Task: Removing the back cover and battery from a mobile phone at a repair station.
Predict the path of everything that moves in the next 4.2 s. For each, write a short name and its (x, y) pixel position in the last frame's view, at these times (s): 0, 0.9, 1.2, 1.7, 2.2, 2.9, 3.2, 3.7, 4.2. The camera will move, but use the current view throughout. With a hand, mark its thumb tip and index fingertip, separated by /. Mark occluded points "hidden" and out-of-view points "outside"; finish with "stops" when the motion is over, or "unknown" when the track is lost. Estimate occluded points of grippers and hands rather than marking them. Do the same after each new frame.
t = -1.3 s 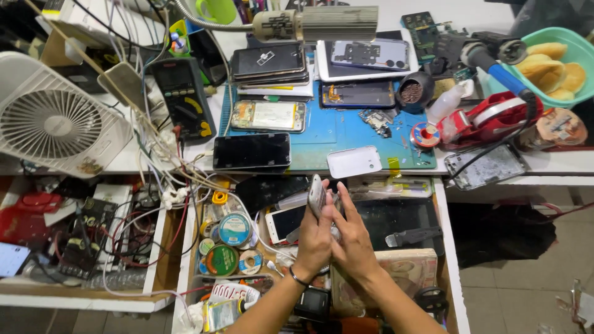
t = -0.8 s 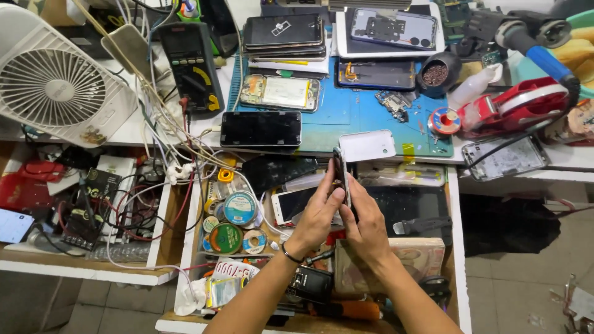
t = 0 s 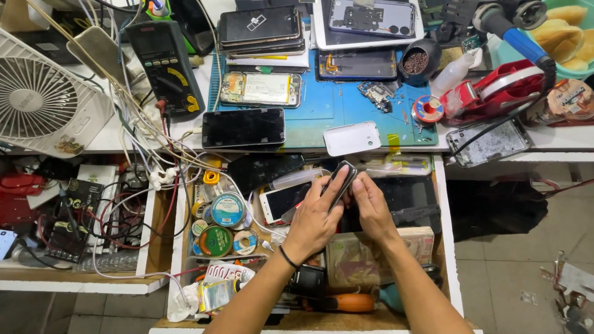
small black mobile phone: (342, 184) (342, 183) (347, 187) (347, 192) (345, 192) (357, 181) (375, 174) (371, 181) (353, 186)
left hand: (340, 205)/(346, 169) (341, 205)/(347, 169) (347, 210)/(352, 173) (351, 214)/(352, 176) (351, 215)/(353, 174) (347, 221)/(345, 172) (326, 193)/(304, 149) (324, 216)/(317, 208) (311, 200)/(302, 195)
right hand: (355, 180)/(347, 196) (358, 181)/(349, 193) (364, 178)/(352, 155) (364, 188)/(349, 164) (363, 188)/(346, 167) (348, 183)/(330, 168) (396, 171)/(366, 166) (393, 169)/(360, 163) (329, 205)/(350, 157)

